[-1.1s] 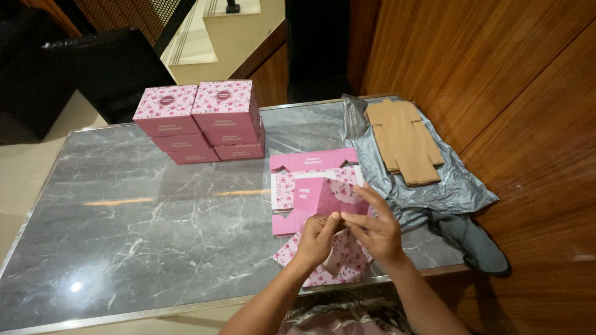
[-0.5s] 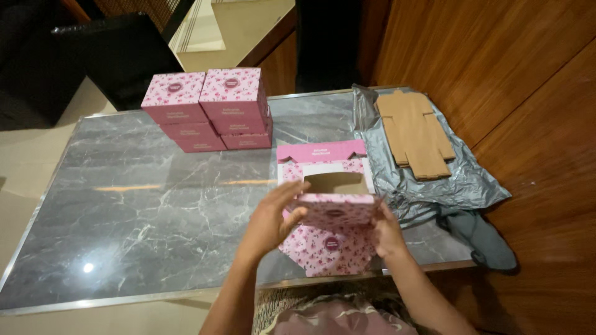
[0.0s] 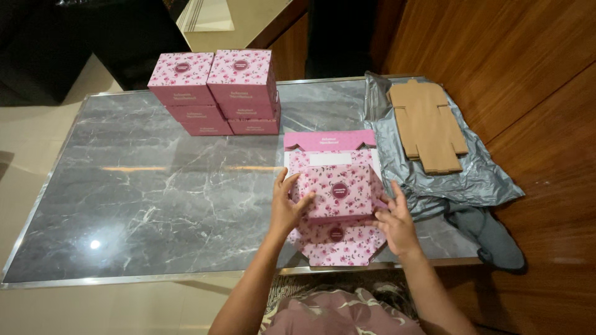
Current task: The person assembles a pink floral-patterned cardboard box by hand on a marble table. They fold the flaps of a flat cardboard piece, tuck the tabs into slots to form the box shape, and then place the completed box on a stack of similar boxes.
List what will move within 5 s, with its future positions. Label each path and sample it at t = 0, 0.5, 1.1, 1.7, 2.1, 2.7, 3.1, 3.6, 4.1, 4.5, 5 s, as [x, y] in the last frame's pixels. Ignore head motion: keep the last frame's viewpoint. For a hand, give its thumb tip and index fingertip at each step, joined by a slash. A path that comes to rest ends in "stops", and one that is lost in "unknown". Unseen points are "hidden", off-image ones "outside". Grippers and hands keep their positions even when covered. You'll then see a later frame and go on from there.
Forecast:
pink floral cardboard box: [337, 194] [339, 190] [330, 190] [331, 191] [341, 193] [345, 197] [328, 200] [328, 204] [325, 207] [296, 214] [247, 149]
left hand: [314, 195]/[298, 174] [315, 193]/[304, 173] [302, 188]/[298, 174] [303, 187]/[299, 174] [313, 196]/[307, 178] [322, 220]/[307, 170] [307, 205]/[296, 170] [310, 213]/[302, 186] [304, 203]/[304, 190] [269, 188]/[276, 179] [227, 177]/[210, 157]
right hand: [381, 211]/[391, 183] [364, 197]/[370, 179] [352, 199]/[367, 174] [353, 199]/[365, 177] [361, 205]/[373, 181] [378, 208]/[388, 184] [359, 211]/[362, 190] [361, 208]/[359, 196] [353, 205]/[353, 192] [324, 229]/[332, 192] [289, 162]/[291, 147]

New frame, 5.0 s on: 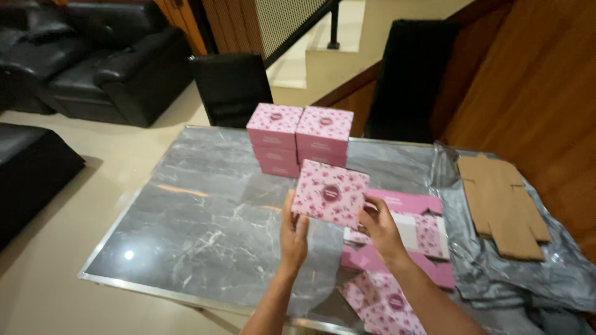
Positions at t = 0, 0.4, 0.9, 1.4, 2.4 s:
pink floral cardboard box: [331, 194] [276, 130] [266, 106] [259, 100] [259, 100]
left hand: [304, 215]/[292, 193] [247, 139]/[249, 127] [242, 112]/[242, 104] [248, 154]/[220, 148] [351, 282]/[352, 261]
right hand: [362, 213]/[364, 198] [318, 135]/[310, 138] [303, 110]/[295, 121] [346, 151]/[340, 141] [373, 327]/[365, 302]

